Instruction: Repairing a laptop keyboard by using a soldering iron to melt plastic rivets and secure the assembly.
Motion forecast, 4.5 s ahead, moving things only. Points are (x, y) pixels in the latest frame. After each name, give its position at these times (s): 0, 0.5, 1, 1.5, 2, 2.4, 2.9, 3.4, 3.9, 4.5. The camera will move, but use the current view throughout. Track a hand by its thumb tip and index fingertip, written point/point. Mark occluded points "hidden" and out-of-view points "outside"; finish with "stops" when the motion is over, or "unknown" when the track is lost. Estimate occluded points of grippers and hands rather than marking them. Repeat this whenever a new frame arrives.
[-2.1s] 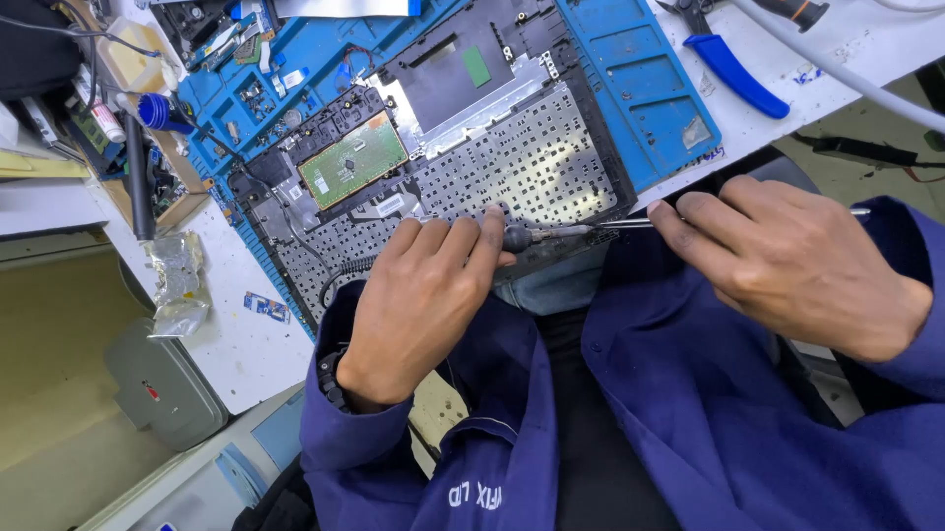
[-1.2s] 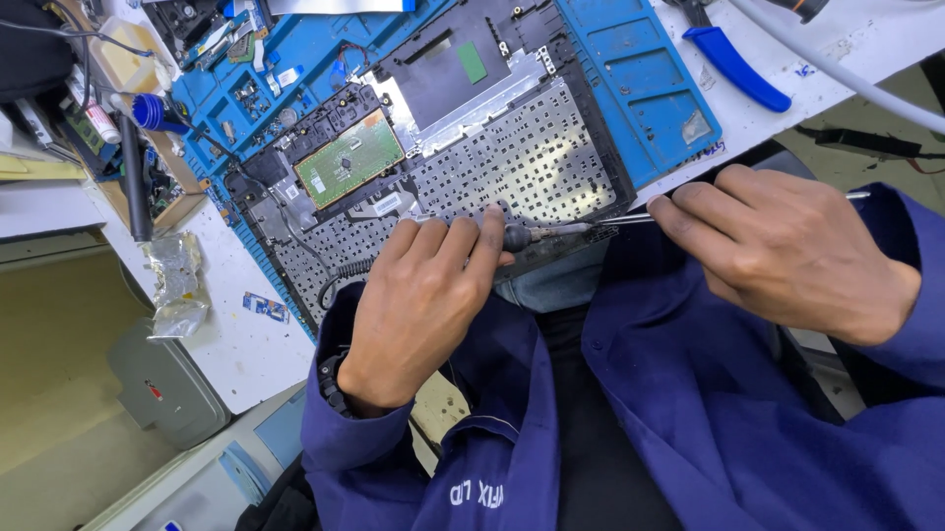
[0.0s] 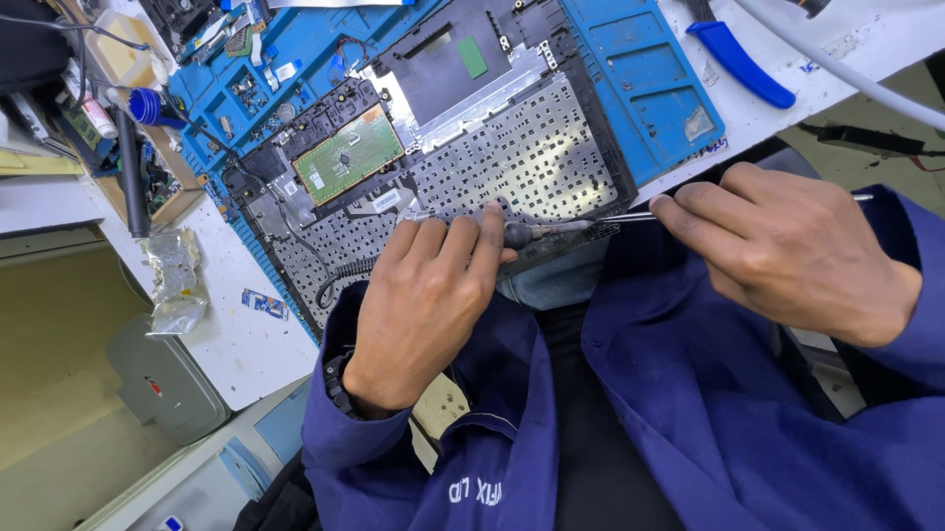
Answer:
left hand: (509, 243)/(490, 203) (506, 240)/(489, 202) (511, 244)/(494, 210) (514, 246)/(493, 212) (517, 250)/(496, 210) (519, 258)/(504, 213) (521, 264)/(505, 220) stops

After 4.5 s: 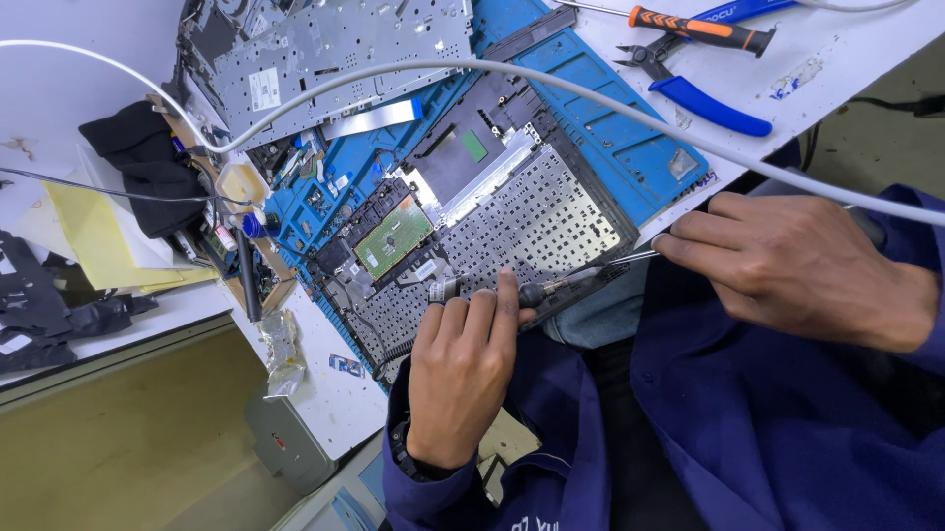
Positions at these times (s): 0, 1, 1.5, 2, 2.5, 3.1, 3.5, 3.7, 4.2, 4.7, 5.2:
blue-handled soldering iron: (498, 307) (495, 307) (496, 306) (495, 307) (496, 309) (490, 310) (470, 333) (479, 345) (471, 353) (463, 356) (464, 358)
metal tweezers: (723, 235) (720, 237) (722, 239) (720, 239) (717, 238) (715, 233) (701, 244) (681, 254) (563, 177) (537, 145) (545, 204)
left hand: (530, 311)/(508, 276) (527, 309)/(503, 276) (526, 310)/(504, 275) (526, 309)/(503, 276) (526, 310)/(503, 277) (520, 312)/(495, 277) (496, 338)/(471, 296) (502, 346)/(481, 306) (485, 345)/(482, 317) (468, 356)/(470, 327) (465, 355)/(468, 327)
right hand: (712, 252)/(663, 242) (712, 254)/(662, 239) (710, 262)/(668, 244) (705, 258)/(668, 246) (701, 255)/(661, 243) (696, 248)/(656, 237) (691, 249)/(665, 234) (694, 252)/(667, 240) (702, 93)/(671, 84) (649, 70)/(624, 56) (682, 140)/(632, 113)

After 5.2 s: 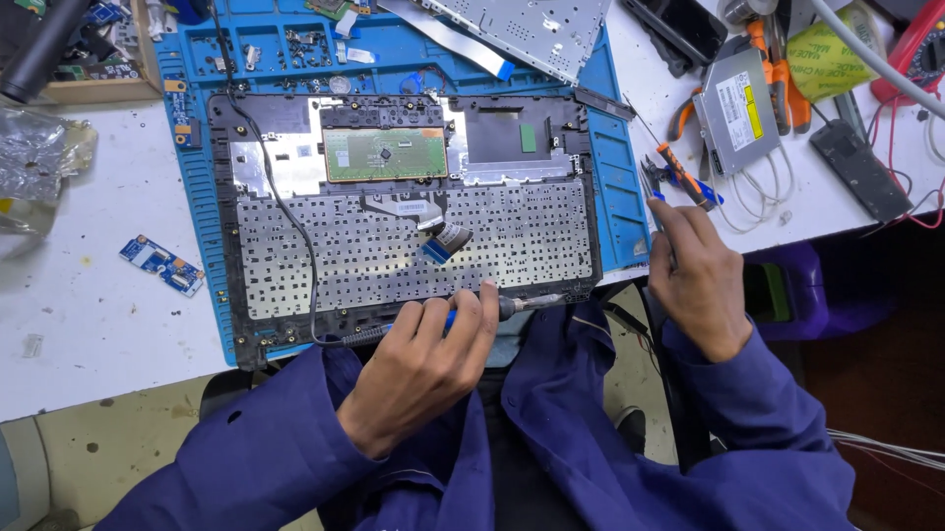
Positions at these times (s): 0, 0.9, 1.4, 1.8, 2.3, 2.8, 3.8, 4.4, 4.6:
blue-handled soldering iron: (464, 316) (462, 315) (464, 316) (464, 316) (462, 316) (467, 316) (599, 334) (704, 202) (711, 198)
left hand: (471, 313)/(488, 285) (465, 309)/(490, 281) (470, 310)/(493, 281) (472, 312)/(494, 283) (473, 311)/(495, 282) (475, 311)/(502, 279) (671, 428)/(697, 405) (547, 328)/(531, 290) (530, 294)/(537, 278)
right hand: (664, 236)/(653, 201) (781, 66)/(749, 56) (760, 56)/(720, 44) (757, 56)/(722, 41) (785, 75)/(747, 57) (780, 247)/(766, 235) (627, 329)/(605, 307) (692, 200)/(690, 199) (702, 196)/(693, 199)

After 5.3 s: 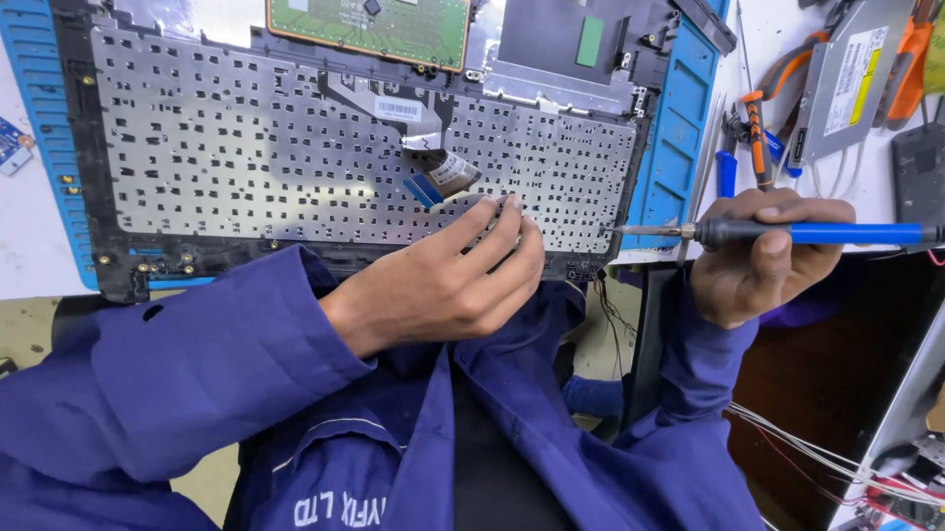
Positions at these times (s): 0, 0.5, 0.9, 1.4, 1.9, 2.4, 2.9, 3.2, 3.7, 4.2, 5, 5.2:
blue-handled soldering iron: (783, 233) (788, 247) (765, 287) (757, 272) (755, 274) (751, 271) (757, 268) (764, 241) (740, 206) (735, 204) (752, 235) (748, 237)
right hand: (781, 234)/(773, 221) (793, 249)/(795, 232) (759, 289)/(765, 277) (750, 273)/(749, 261) (746, 276)/(748, 265) (742, 271)/(744, 261) (749, 266)/(749, 256) (766, 245)/(754, 233) (725, 186)/(726, 202) (721, 184)/(725, 197) (746, 216)/(750, 227) (739, 215)/(743, 232)

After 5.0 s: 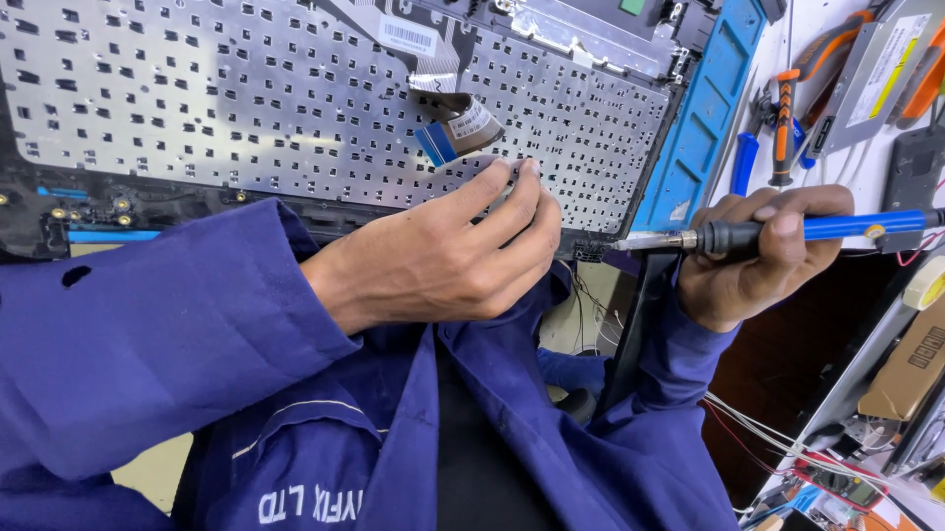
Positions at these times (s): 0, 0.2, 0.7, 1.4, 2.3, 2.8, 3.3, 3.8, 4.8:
blue-handled soldering iron: (783, 232) (778, 233) (775, 229) (771, 225) (776, 228) (773, 226) (776, 227) (747, 313) (611, 313)
left hand: (538, 238)/(545, 208) (537, 238)/(542, 208) (537, 237)/(544, 208) (537, 233)/(544, 204) (538, 237)/(547, 205) (536, 236)/(545, 204) (538, 238)/(546, 205) (599, 410)/(619, 294) (555, 318)/(575, 299)
right hand: (781, 212)/(778, 222) (775, 209)/(770, 227) (772, 204)/(768, 222) (769, 198)/(762, 215) (774, 205)/(774, 221) (771, 202)/(770, 217) (776, 202)/(771, 214) (739, 335)/(715, 285) (639, 326)/(649, 302)

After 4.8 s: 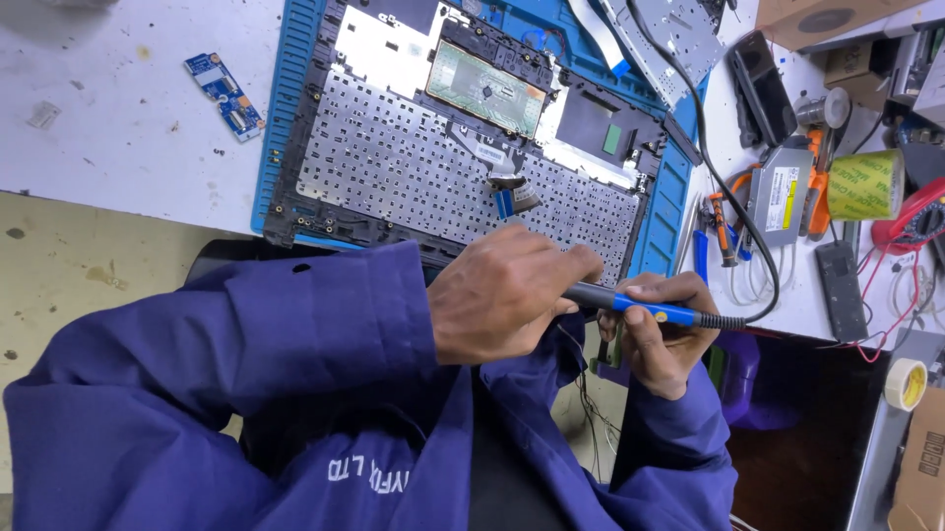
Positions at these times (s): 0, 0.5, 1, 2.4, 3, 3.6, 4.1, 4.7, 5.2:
blue-handled soldering iron: (613, 301) (597, 309) (637, 304) (629, 304) (644, 306) (775, 291) (767, 266) (729, 255) (728, 266)
left hand: (576, 313)/(589, 279) (561, 290)/(585, 301) (565, 306)/(600, 274) (562, 293)/(588, 272) (579, 331)/(597, 282) (572, 291)/(562, 288) (555, 261)/(548, 263) stops
right hand: (631, 308)/(637, 299) (603, 321)/(615, 306) (649, 314)/(658, 303) (641, 314)/(653, 303) (658, 311)/(669, 303) (801, 300)/(796, 294) (784, 268)/(765, 260) (728, 246)/(714, 255) (723, 259)/(718, 263)

